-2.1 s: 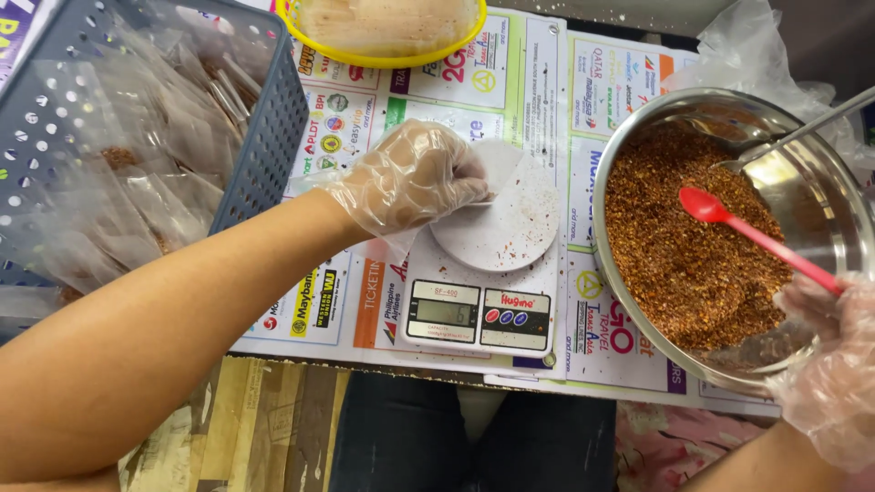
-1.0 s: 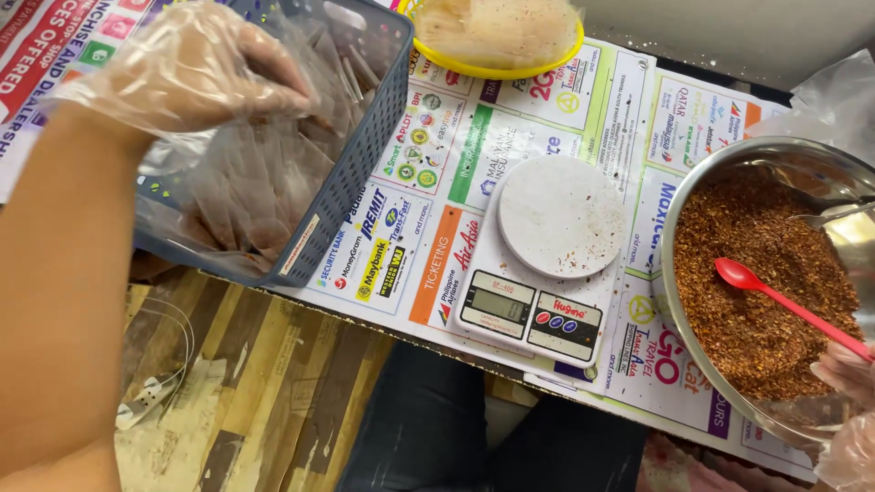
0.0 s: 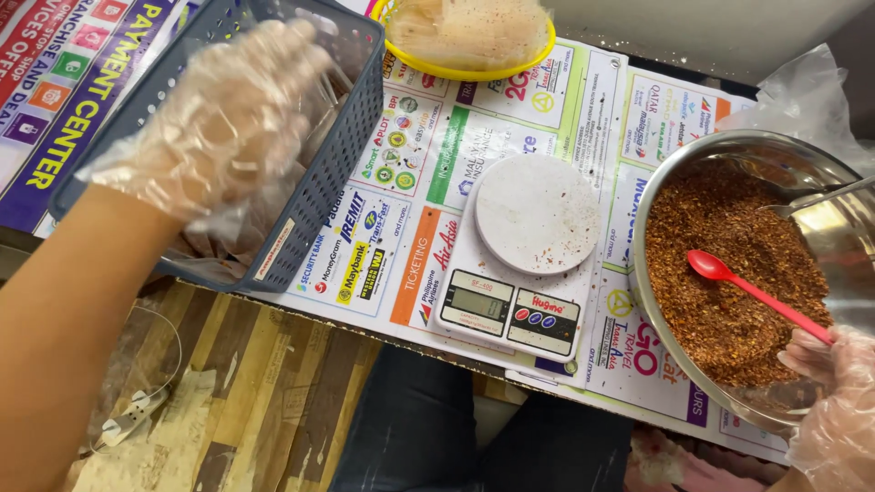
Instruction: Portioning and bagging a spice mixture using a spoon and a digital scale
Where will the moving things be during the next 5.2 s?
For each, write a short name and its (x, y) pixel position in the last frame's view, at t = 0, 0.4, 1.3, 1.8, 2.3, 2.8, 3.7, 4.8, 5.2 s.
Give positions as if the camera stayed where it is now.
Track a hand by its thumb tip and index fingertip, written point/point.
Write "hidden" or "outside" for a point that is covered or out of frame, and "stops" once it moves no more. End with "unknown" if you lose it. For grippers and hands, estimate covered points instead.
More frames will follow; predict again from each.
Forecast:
red plastic spoon: (763, 297) (784, 315) (799, 321) (799, 322) (787, 313) (774, 292) (738, 326) (732, 330) (671, 298)
small clear plastic spice bag: hidden hidden (482, 62) (555, 128) (545, 196) (588, 188) (573, 217) (570, 219) (573, 228)
left hand: (300, 114)/(327, 67) (356, 94)/(368, 56) (461, 43)/(478, 50) (548, 131)/(548, 126) (564, 177)/(580, 206) (618, 205)/(649, 180) (561, 235)/(585, 202) (555, 252)/(582, 218) (577, 259)/(595, 227)
right hand: outside/(868, 327) (852, 335)/(841, 338) (850, 334)/(858, 340) (851, 336)/(857, 344) (843, 332)/(840, 323) (820, 330)/(804, 311) (854, 391)/(804, 366) (838, 393)/(795, 363) (740, 348)/(717, 323)

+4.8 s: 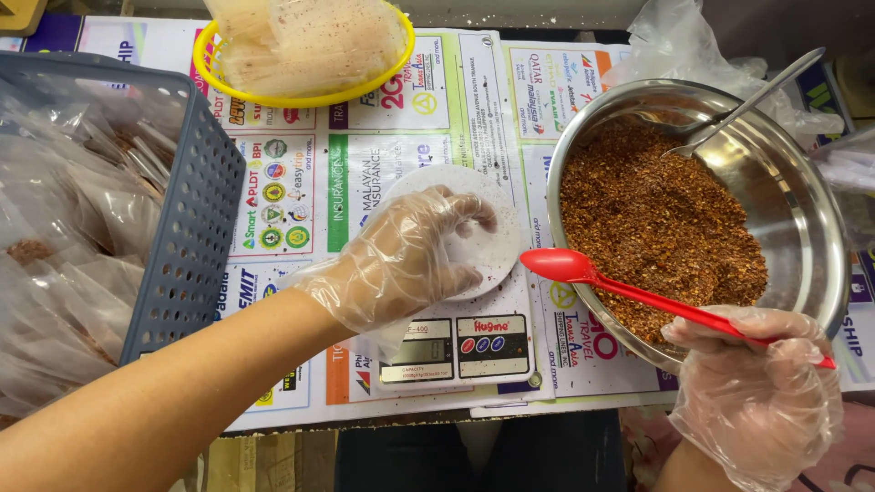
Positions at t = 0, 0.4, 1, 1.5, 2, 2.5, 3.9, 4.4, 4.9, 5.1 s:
red plastic spoon: (673, 307) (604, 302) (595, 318) (623, 317) (780, 327) (719, 315) (775, 249) (720, 247) stops
small clear plastic spice bag: (479, 239) (484, 251) (488, 264) (481, 259) (503, 245) (563, 256) (487, 208) (456, 210) (451, 242) (451, 242)
left hand: (474, 281)/(491, 234) (499, 281)/(506, 243) (504, 297)/(514, 246) (501, 294)/(502, 241) (494, 294)/(497, 217) (556, 299)/(555, 215) (522, 206)/(527, 213) (474, 238)/(446, 215) (483, 276)/(448, 152) (444, 201)/(433, 162)
right hand: (790, 350)/(741, 327) (686, 343)/(657, 316) (662, 356)/(640, 332) (676, 348)/(674, 327) outside/(847, 349) (775, 324)/(775, 318) outside/(852, 275) (788, 282)/(772, 260) (790, 273)/(770, 259) (788, 281)/(769, 261)

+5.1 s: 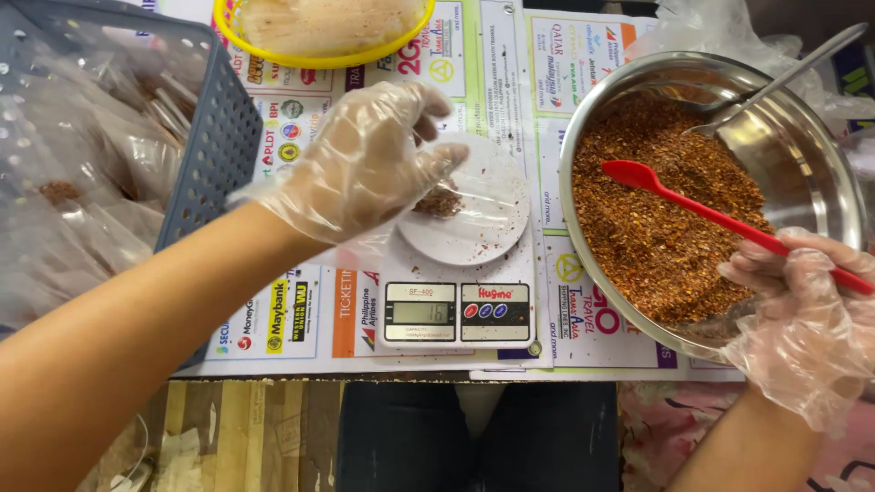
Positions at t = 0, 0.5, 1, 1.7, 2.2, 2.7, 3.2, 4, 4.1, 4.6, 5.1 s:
red plastic spoon: (734, 224) (735, 230) (724, 233) (730, 245) (712, 275) (603, 259) (744, 205) (729, 239) (732, 240) (723, 243) (722, 244)
small clear plastic spice bag: (462, 206) (462, 206) (462, 206) (462, 206) (462, 206) (466, 193) (451, 145) (441, 157) (442, 158) (375, 47) (261, 98)
left hand: (460, 154)/(451, 115) (442, 135)/(442, 134) (422, 142)/(434, 143) (432, 153)/(434, 155) (433, 163)/(428, 162) (453, 241)/(444, 195) (458, 136)/(470, 144) (453, 157)/(455, 164) (454, 168)/(450, 168) (394, 77)/(379, 71) (63, 61)/(58, 58)
right hand: (803, 256)/(785, 236) (822, 267)/(814, 259) (823, 266)/(786, 273) (805, 251)/(785, 260) (841, 351)/(743, 337) (654, 309)/(656, 292) (850, 267)/(799, 264) (793, 254)/(775, 258) (799, 253)/(780, 259) (790, 257)/(765, 262) (788, 253)/(768, 261)

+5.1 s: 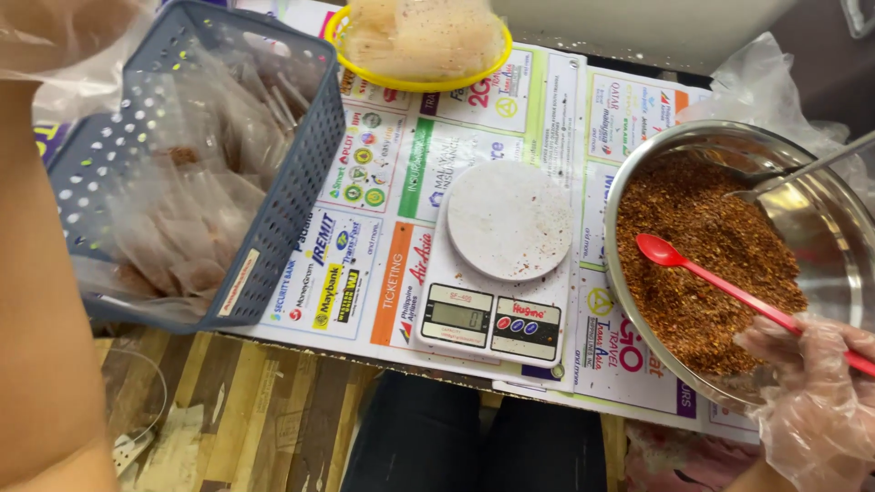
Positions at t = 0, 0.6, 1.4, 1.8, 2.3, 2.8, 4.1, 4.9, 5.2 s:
red plastic spoon: (752, 302) (737, 303) (738, 303) (736, 302) (736, 303) (740, 307) (753, 305) (622, 313) (638, 309)
small clear plastic spice bag: (365, 108) (235, 142) (225, 143) (228, 164) hidden hidden (239, 152) stops
left hand: (206, 56)/(202, 54) (222, 137)/(230, 141) (202, 124)/(214, 113) (217, 154)/(215, 149) (264, 162)/(248, 107) (340, 59)/(348, 31) (505, 148)/(525, 158) (513, 144)/(509, 159) (520, 166)/(546, 175)
right hand: (816, 319)/(796, 325) (806, 320)/(787, 326) (809, 323)/(785, 325) (808, 322)/(782, 324) (806, 322)/(779, 324) (800, 315)/(778, 322) (807, 325)/(783, 320) (692, 378)/(679, 338) (705, 372)/(702, 324)

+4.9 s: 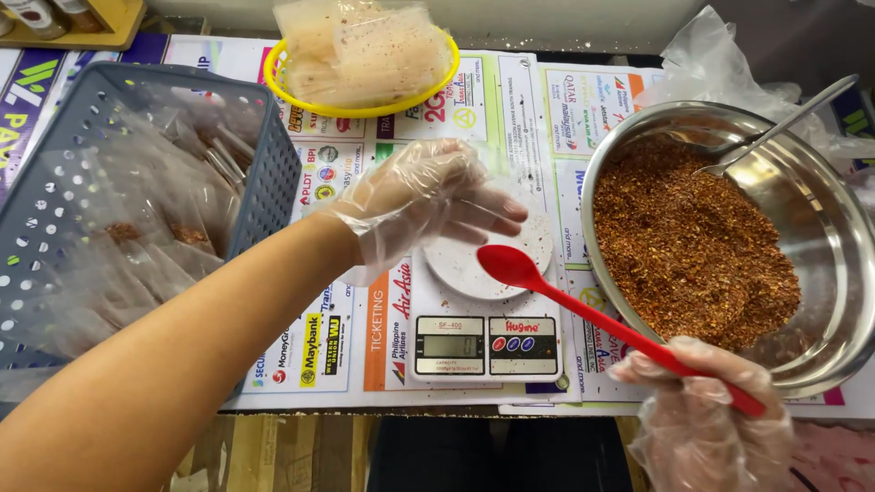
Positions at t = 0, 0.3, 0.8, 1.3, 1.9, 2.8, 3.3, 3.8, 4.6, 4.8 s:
red plastic spoon: (618, 329) (634, 321) (697, 316) (675, 317) (584, 317) (708, 316) (832, 324) (838, 314) (734, 301) (740, 298)
small clear plastic spice bag: (485, 198) (473, 207) (498, 214) (496, 227) (514, 253) (569, 245) (651, 238) (724, 251) (537, 198) (523, 199)
left hand: (476, 171)/(474, 189) (487, 196)/(516, 195) (509, 241)/(534, 186) (497, 276)/(515, 214) (501, 282)/(515, 241) (564, 235)/(548, 239) (650, 271)/(611, 218) (711, 272)/(667, 248) (547, 193)/(535, 206) (527, 190)/(509, 214)
right hand: (703, 393)/(681, 347) (715, 383)/(702, 328) (797, 402)/(771, 357) (766, 403)/(747, 371) (634, 373)/(626, 351) (764, 337)/(755, 327) outside outside (776, 368)/(776, 337) (779, 358)/(781, 333)

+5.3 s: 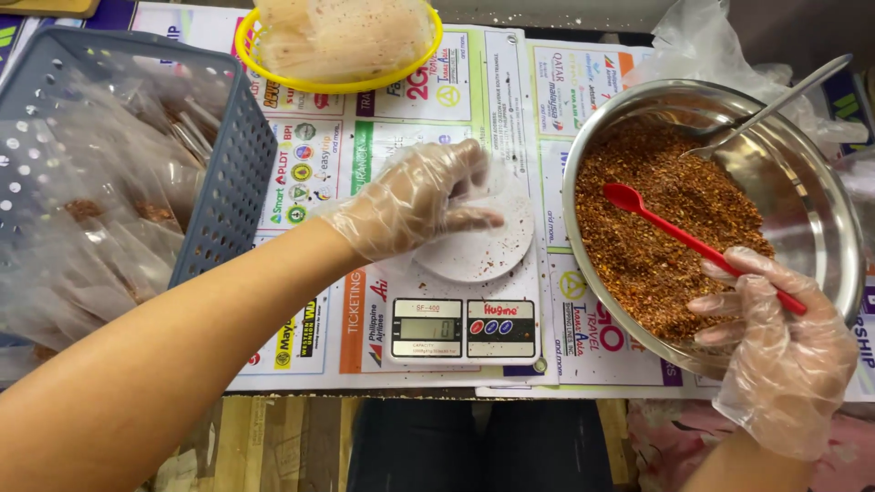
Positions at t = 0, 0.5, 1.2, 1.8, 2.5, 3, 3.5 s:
red plastic spoon: (701, 247) (704, 255) (707, 252) (704, 255) (708, 255) (705, 255) (717, 259)
small clear plastic spice bag: (472, 189) (476, 216) (475, 188) (457, 200) (458, 218) stops
left hand: (496, 226)/(477, 192) (485, 229)/(477, 145) (444, 192)/(450, 174) (449, 228)/(432, 223) (436, 217)/(467, 136) (432, 138)/(442, 135) (430, 170)/(433, 169)

